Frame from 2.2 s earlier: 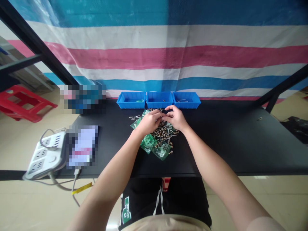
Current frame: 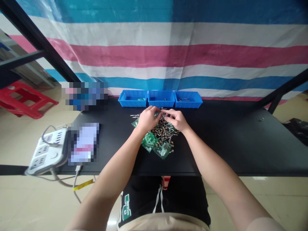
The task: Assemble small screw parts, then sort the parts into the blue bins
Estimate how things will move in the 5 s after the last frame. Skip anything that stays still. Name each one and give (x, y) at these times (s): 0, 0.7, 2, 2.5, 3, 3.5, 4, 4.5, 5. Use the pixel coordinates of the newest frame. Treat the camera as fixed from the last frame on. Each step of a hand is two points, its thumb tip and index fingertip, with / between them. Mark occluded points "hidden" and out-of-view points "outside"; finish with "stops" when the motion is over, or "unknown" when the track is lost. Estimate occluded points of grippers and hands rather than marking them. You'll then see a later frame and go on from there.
left hand: (162, 113)/(160, 113) (160, 112)/(158, 111) (155, 112)/(157, 112) (156, 112)/(157, 112) (161, 114)/(163, 111) (162, 114)/(162, 113) (160, 113)/(160, 113) stops
right hand: (165, 118)/(160, 111) (164, 116)/(160, 106) (162, 119)/(161, 115) (166, 116)/(163, 117) (165, 113)/(162, 113) (164, 114)/(161, 110) (163, 116)/(158, 111) (164, 112)/(167, 98) (165, 111)/(167, 103)

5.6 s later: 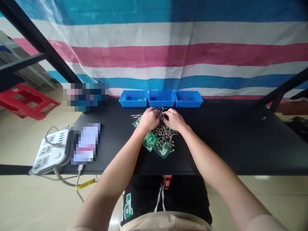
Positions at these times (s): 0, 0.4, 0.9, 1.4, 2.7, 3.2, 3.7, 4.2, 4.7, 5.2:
right hand: (162, 118)/(162, 114) (164, 116)/(164, 119) (162, 115)/(162, 117) (162, 115)/(161, 117) (162, 113)/(160, 114) (161, 115)/(158, 112) (166, 109)/(163, 97) (160, 107)/(158, 100) (162, 119)/(162, 112) (164, 117)/(162, 115)

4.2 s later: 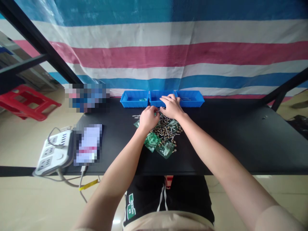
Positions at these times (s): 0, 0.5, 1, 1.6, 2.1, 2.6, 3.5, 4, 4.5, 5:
small metal screw part: hidden hidden hidden hidden (162, 114) (163, 112) (162, 108) (160, 106) hidden hidden
left hand: (157, 112)/(158, 111) (156, 116)/(158, 113) (158, 116)/(158, 117) (158, 117)/(158, 118) (158, 116)/(160, 110) (163, 112)/(164, 113) (162, 107)/(161, 108) (160, 107)/(159, 106) (155, 108)/(155, 106) (153, 108)/(154, 107)
right hand: (161, 107)/(159, 100) (164, 119)/(163, 112) (165, 117)/(164, 115) (165, 118)/(164, 116) (165, 115)/(163, 115) (165, 114)/(162, 113) (164, 110)/(161, 108) (161, 115)/(158, 103) (156, 102)/(158, 101) (159, 104)/(159, 103)

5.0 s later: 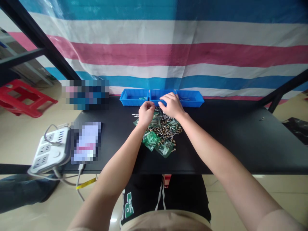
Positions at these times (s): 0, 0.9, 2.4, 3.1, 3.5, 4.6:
long silver screw: hidden hidden (165, 111) (162, 107) (168, 102) hidden
left hand: (153, 107)/(154, 105) (156, 111)/(158, 109) (162, 114)/(165, 114) (163, 108)/(162, 110) (164, 108)/(162, 105) (161, 116)/(157, 112)
right hand: (159, 103)/(159, 102) (163, 117)/(161, 117) (168, 109)/(166, 112) (164, 112)/(163, 114) (170, 106)/(169, 110) (168, 111)/(168, 107)

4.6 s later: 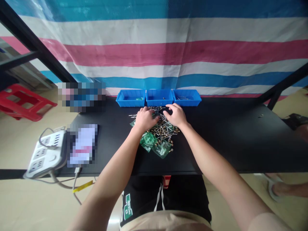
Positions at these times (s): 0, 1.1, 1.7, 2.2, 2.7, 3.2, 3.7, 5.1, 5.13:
long silver screw: hidden hidden (159, 112) (160, 111) (161, 113) (177, 99) hidden hidden hidden
left hand: (158, 116)/(154, 113) (150, 117)/(155, 113) (158, 116)/(162, 109) (158, 112)/(161, 112) (158, 107)/(152, 117) (154, 108)/(152, 112) (153, 110)/(153, 110) (158, 113)/(159, 113) (158, 113)/(160, 113)
right hand: (165, 111)/(165, 107) (161, 116)/(162, 118) (161, 112)/(159, 113) (161, 111)/(161, 113) (161, 113)/(163, 118) (177, 100)/(177, 104) (183, 100)/(183, 101) (162, 114)/(159, 113) (162, 114)/(159, 114)

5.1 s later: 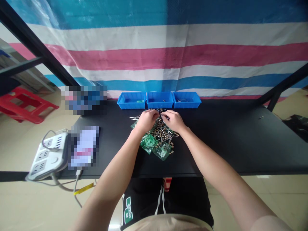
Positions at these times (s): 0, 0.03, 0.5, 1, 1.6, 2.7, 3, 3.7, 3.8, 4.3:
long silver screw: (160, 114) (160, 114) (161, 113) (177, 100) hidden hidden hidden hidden hidden hidden
long silver screw: hidden hidden hidden hidden hidden hidden (161, 118) (162, 113) stops
right hand: (163, 116)/(159, 115) (163, 116)/(159, 116) (163, 115)/(162, 117) (178, 102)/(179, 106) (184, 101)/(185, 103) (162, 119)/(160, 118) (163, 118)/(161, 119) (162, 113)/(161, 111) stops

